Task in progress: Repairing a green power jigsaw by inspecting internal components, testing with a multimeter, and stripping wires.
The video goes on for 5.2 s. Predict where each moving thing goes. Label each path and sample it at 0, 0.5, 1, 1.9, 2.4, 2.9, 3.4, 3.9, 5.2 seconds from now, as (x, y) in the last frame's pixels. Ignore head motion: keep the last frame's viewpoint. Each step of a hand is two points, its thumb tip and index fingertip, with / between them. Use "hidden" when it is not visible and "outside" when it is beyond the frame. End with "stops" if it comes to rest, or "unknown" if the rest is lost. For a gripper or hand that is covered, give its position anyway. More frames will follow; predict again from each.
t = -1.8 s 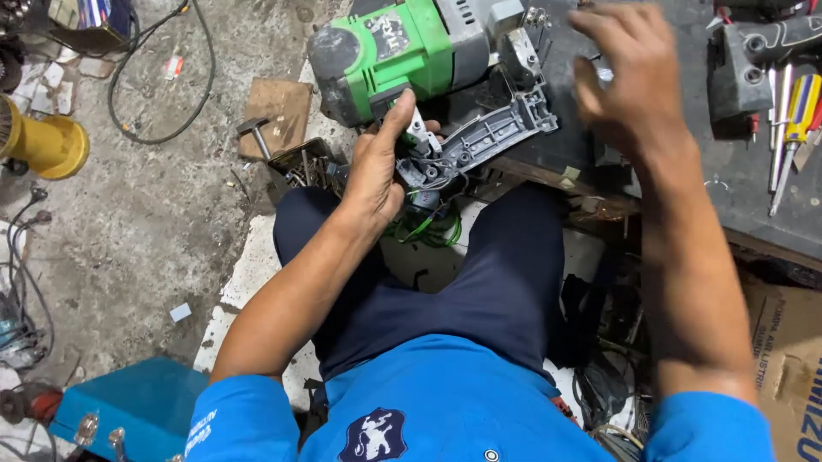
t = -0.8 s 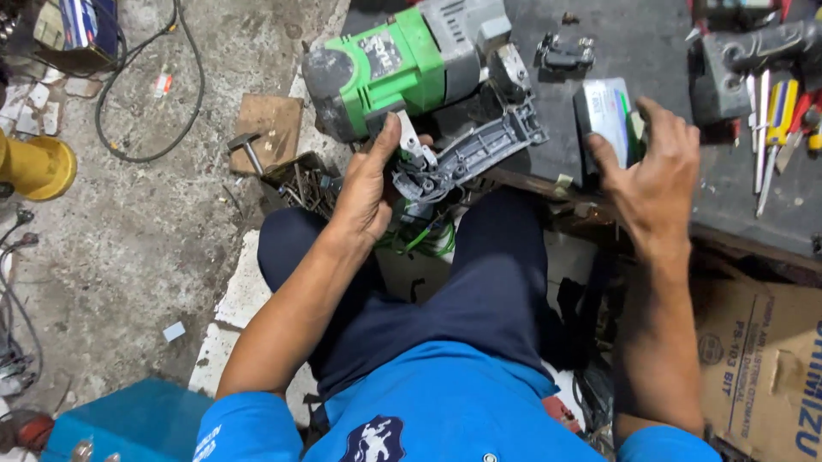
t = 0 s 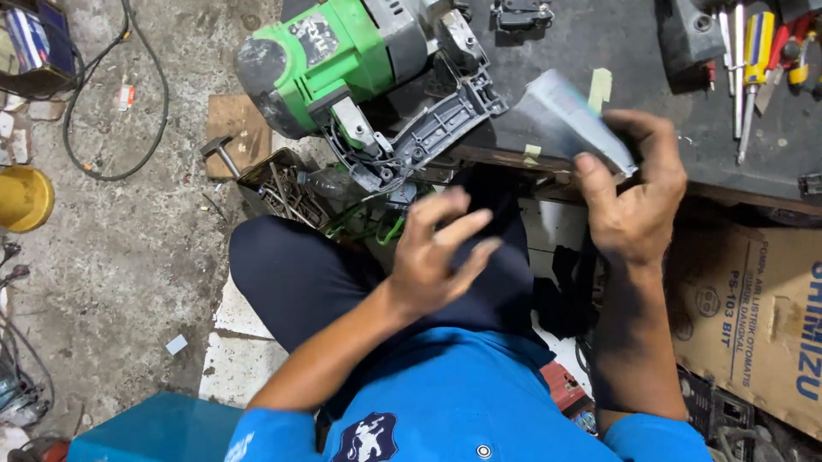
small white carton with green and blue stripes: (574, 124) (583, 161) (634, 92) (677, 87) (635, 102) (609, 80) (613, 50) (623, 39) outside
left hand: (493, 244)/(483, 217) (578, 179)/(590, 110) (606, 136)/(612, 60) (610, 142)/(610, 67) (630, 152)/(623, 62) (630, 121)/(625, 28) (625, 107)/(612, 13) (628, 103)/(617, 16) (608, 56)/outside
right hand: (583, 158)/(609, 118) (626, 135)/(635, 117) (626, 106)/(680, 69) (659, 146)/(669, 102) (650, 137)/(648, 116) (618, 126)/(628, 107) (622, 97)/(645, 82) (624, 99)/(639, 88) (645, 87)/(657, 65)

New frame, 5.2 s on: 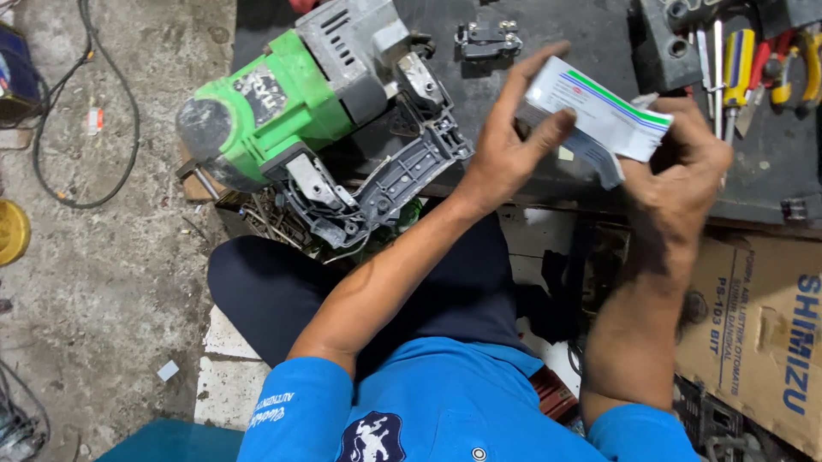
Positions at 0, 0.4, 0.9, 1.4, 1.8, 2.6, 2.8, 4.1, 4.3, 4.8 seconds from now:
small white carton with green and blue stripes: (596, 110) (551, 117) (541, 120) (540, 98) (548, 83) (585, 79) (585, 82) stops
black trigger switch with metal terminals: hidden hidden hidden (612, 180) (630, 176) (629, 175) (639, 182) (633, 171) stops
folded purple banknote: hidden hidden hidden (624, 156) (640, 152) (639, 154) (646, 154) (699, 159) (700, 170) (612, 196)
left hand: (568, 118)/(559, 49) (544, 92)/(553, 55) (505, 76)/(555, 52) (513, 73)/(518, 39) (584, 78)/(507, 27) (613, 110)/(550, 27) (614, 111)/(551, 30) (554, 125)/(574, 68) (591, 115)/(591, 83) (613, 203)/(618, 178)
right hand: (613, 136)/(625, 111) (565, 160)/(582, 162) (550, 170)/(570, 189) (620, 198)/(633, 207) (629, 190)/(647, 205) (617, 188)/(659, 187) (616, 173)/(674, 148) (704, 174)/(721, 152) (703, 185)/(718, 168) (620, 224)/(619, 220)

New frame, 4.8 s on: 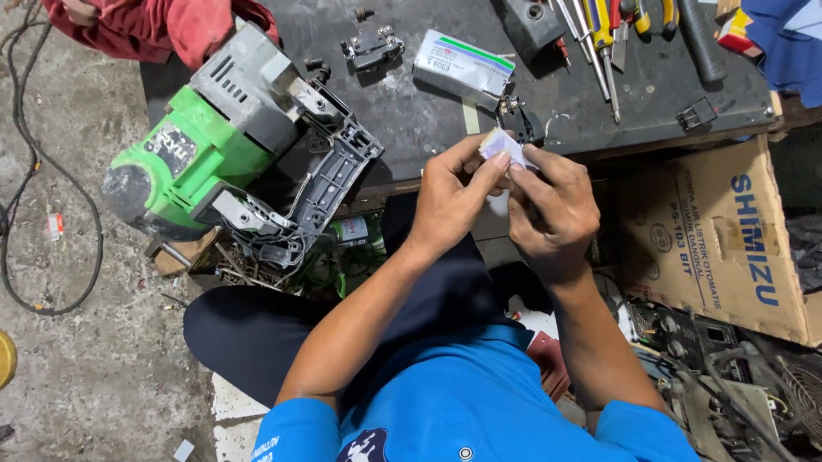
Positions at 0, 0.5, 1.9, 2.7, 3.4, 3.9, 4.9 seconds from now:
black trigger switch with metal terminals: (519, 119) (519, 119) (522, 136) (519, 126) (524, 125) stops
folded purple banknote: (502, 150) (505, 282) hidden hidden hidden hidden hidden
left hand: (504, 156)/(506, 133) (500, 184)/(507, 162) (524, 157)/(518, 120) (522, 149)/(522, 118) (526, 154)/(519, 128) (502, 155)/(516, 135) (488, 141)/(506, 126)
right hand: (516, 172)/(510, 168) (506, 291)/(508, 281) (529, 334)/(509, 313) (523, 300)/(514, 287) (504, 308)/(496, 305) (493, 326)/(496, 311) (525, 272)/(523, 251)

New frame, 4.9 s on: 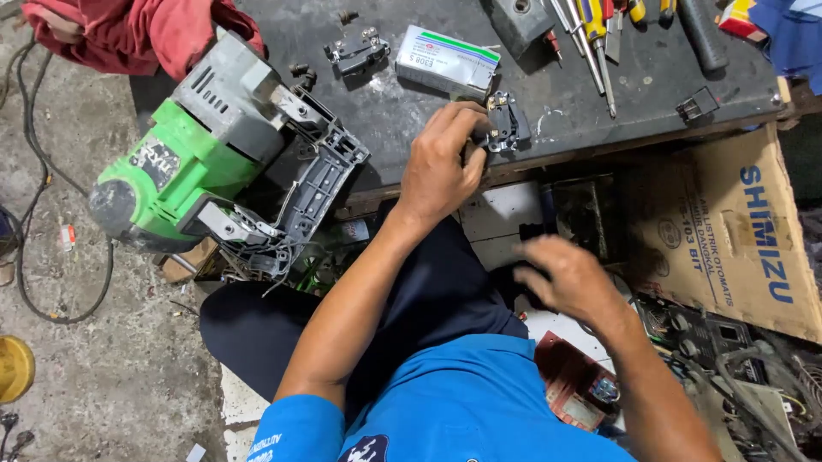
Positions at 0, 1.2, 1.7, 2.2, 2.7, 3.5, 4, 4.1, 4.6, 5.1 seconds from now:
black trigger switch with metal terminals: (506, 122) (489, 142) (456, 167) (419, 170) (416, 157) (417, 158) stops
thin power tool wires with blue tip: hidden hidden hidden (285, 279) (277, 285) (309, 284) (326, 297) (326, 300) (317, 314) (327, 299)
left hand: (473, 144)/(489, 129) (445, 129)/(472, 100) (432, 179)/(423, 153) (371, 295)/(362, 291) (269, 299)/(253, 286) (284, 297)/(285, 279) (313, 309)/(311, 301) (309, 313)/(307, 306) (305, 319)/(304, 315) (318, 300)/(317, 296)
right hand: (520, 275)/(517, 254) (488, 163)/(519, 117) (446, 187)/(460, 134) (413, 189)/(410, 139) (416, 179)/(400, 138) (314, 292)/(318, 279) (325, 294)/(330, 285) (328, 295)/(331, 287) (341, 291)/(341, 269) (377, 184)/(436, 123)

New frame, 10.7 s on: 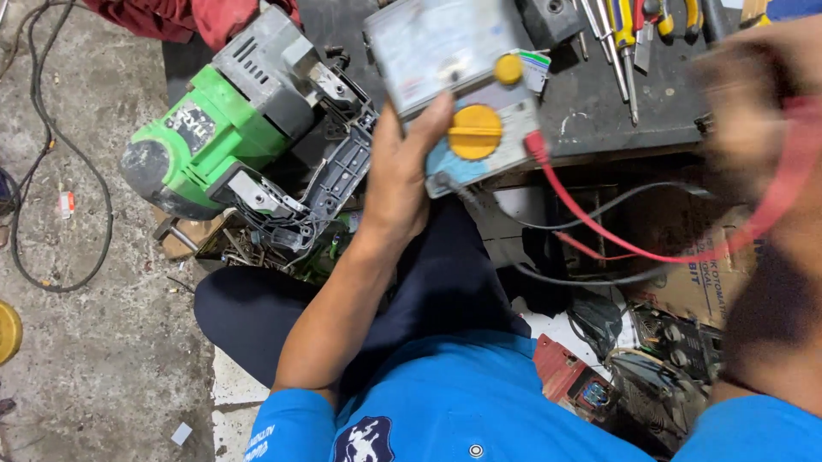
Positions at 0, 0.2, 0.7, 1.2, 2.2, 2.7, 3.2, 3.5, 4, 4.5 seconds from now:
black trigger switch with metal terminals: hidden hidden hidden (451, 109) (468, 104) (460, 119) stops
grey analog multimeter with yellow dial: (456, 92) (434, 105) (483, 134) (541, 127) (525, 106) stops
black test probe with lead: hidden hidden (426, 44) (426, 44) (426, 44) (430, 31) (411, 47) (395, 60) (501, 212) (492, 216)
red test probe with lead: (758, 225) (639, 168) (672, 175) (634, 238) (575, 221) (609, 255) (636, 276) (647, 284) (521, 251) (514, 268)
left hand: (448, 105)/(448, 73) (423, 126)/(420, 94) (476, 148)/(455, 104) (540, 134)/(480, 78) (437, 130)/(452, 92) (415, 82)/(427, 61) (388, 59)/(401, 55) (395, 84)/(387, 70) (510, 236)/(529, 252) (496, 239)/(506, 247)
right hand: (653, 72)/(668, 63) (524, 105)/(563, 61) (607, 59)/(601, 58) (566, 197)/(586, 137) (527, 169)/(566, 129) (601, 187)/(614, 162) (638, 215)/(627, 206) (637, 229)/(647, 220) (491, 287)/(486, 289) (524, 286)/(518, 270)

